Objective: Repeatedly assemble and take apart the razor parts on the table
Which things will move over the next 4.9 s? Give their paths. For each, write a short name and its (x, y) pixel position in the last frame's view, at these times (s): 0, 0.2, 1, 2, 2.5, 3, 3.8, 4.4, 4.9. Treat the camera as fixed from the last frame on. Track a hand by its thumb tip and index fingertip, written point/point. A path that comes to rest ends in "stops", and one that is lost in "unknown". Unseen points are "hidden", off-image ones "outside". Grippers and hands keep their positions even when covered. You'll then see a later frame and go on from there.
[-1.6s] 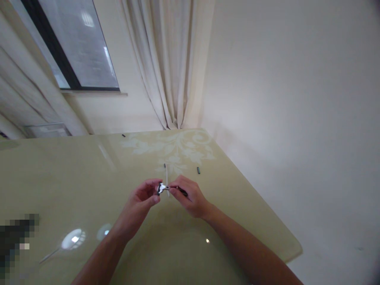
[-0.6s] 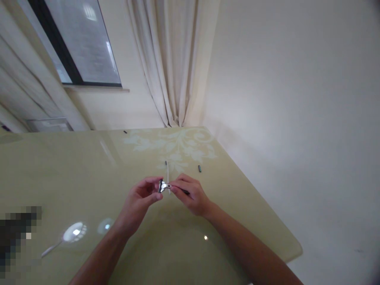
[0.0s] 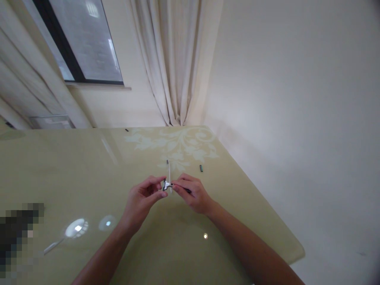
black and silver razor: (176, 187) (176, 186) (178, 183) (213, 166) (213, 168) stops
white toothbrush: (169, 175) (169, 175) (169, 175) (172, 181) (186, 169) (216, 178) (196, 183) stops
green and black razor cartridge: (201, 168) (201, 168) (201, 168) (201, 168) (199, 168) (197, 169) (182, 188) (187, 191) (179, 187)
left hand: (167, 192)/(165, 179) (168, 191)/(165, 179) (167, 186)/(167, 175) (166, 190)/(162, 197) (181, 184)/(175, 191) (200, 172)/(197, 166) (184, 193)/(181, 181) (185, 194)/(183, 189) (181, 194)/(178, 182)
right hand: (174, 188)/(167, 187) (174, 187)/(168, 187) (174, 183)/(171, 183) (208, 165)/(209, 167) (204, 159)/(198, 167) (219, 156)/(211, 169) (184, 183)/(185, 189) (186, 187)/(189, 188) (193, 175)/(185, 189)

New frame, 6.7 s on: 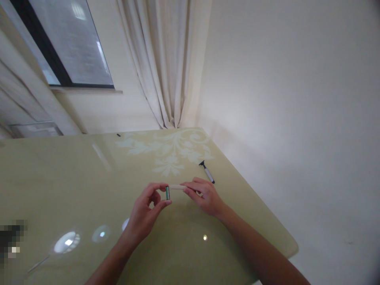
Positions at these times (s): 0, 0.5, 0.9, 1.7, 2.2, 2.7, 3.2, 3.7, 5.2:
white toothbrush: (185, 188) (184, 189) (183, 195) (183, 194) (184, 190) (185, 187) (185, 187) (182, 194) (184, 190)

